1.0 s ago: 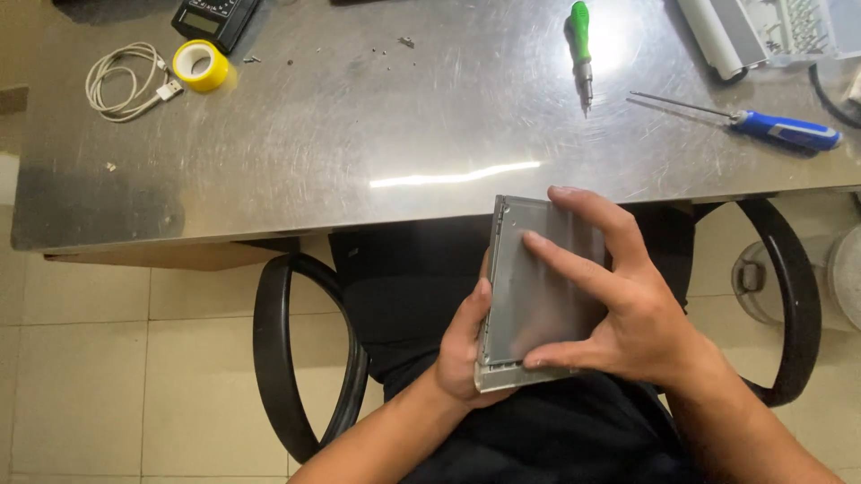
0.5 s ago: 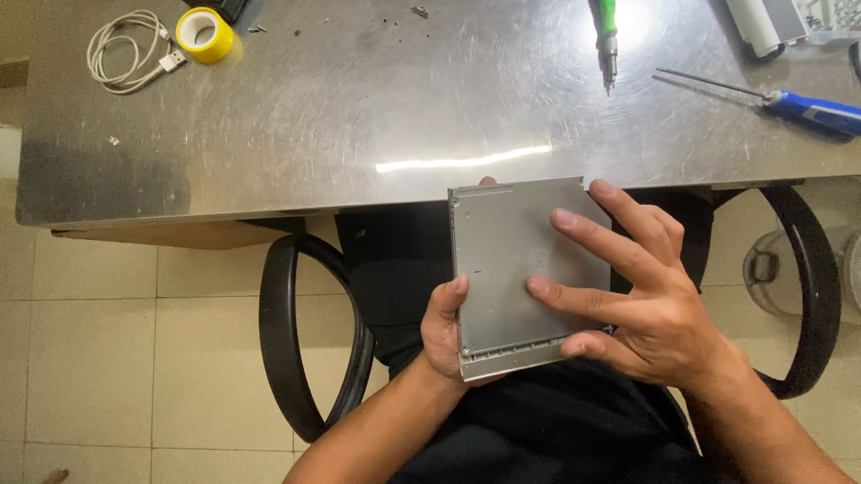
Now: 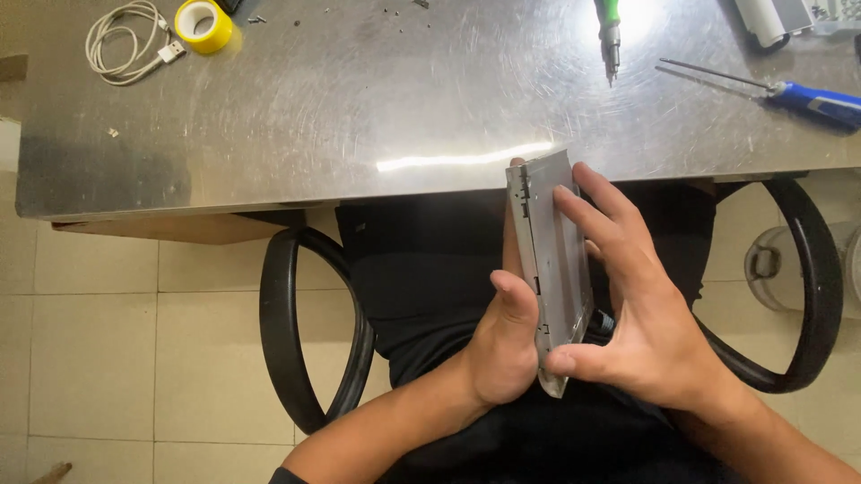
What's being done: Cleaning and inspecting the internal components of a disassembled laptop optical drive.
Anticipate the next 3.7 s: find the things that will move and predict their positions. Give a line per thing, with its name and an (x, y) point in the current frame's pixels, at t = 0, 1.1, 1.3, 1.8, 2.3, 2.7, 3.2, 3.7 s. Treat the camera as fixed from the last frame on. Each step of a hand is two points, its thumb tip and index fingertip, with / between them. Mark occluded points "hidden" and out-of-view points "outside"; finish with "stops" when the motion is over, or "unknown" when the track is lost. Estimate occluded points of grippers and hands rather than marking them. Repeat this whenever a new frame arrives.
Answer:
slim laptop optical drive: (541, 276) (518, 253) (515, 251) (517, 253) (517, 254) (518, 256) (523, 259) (511, 238)
gray metal drive cover: (558, 262) (758, 177) (761, 178) (722, 198) (690, 211) (675, 216) (665, 218) (746, 167)
left hand: (501, 280)/(559, 192) (424, 235)/(526, 199) (419, 231)/(522, 189) (427, 236)/(522, 200) (433, 240)/(528, 201) (436, 242)/(494, 183) (444, 242)/(537, 203) (410, 224)/(495, 176)
right hand: (555, 366)/(559, 198) outside/(779, 118) outside/(774, 115) (844, 285)/(745, 184) (802, 313)/(680, 182) (776, 322)/(670, 175) (760, 330)/(659, 186) outside/(768, 127)

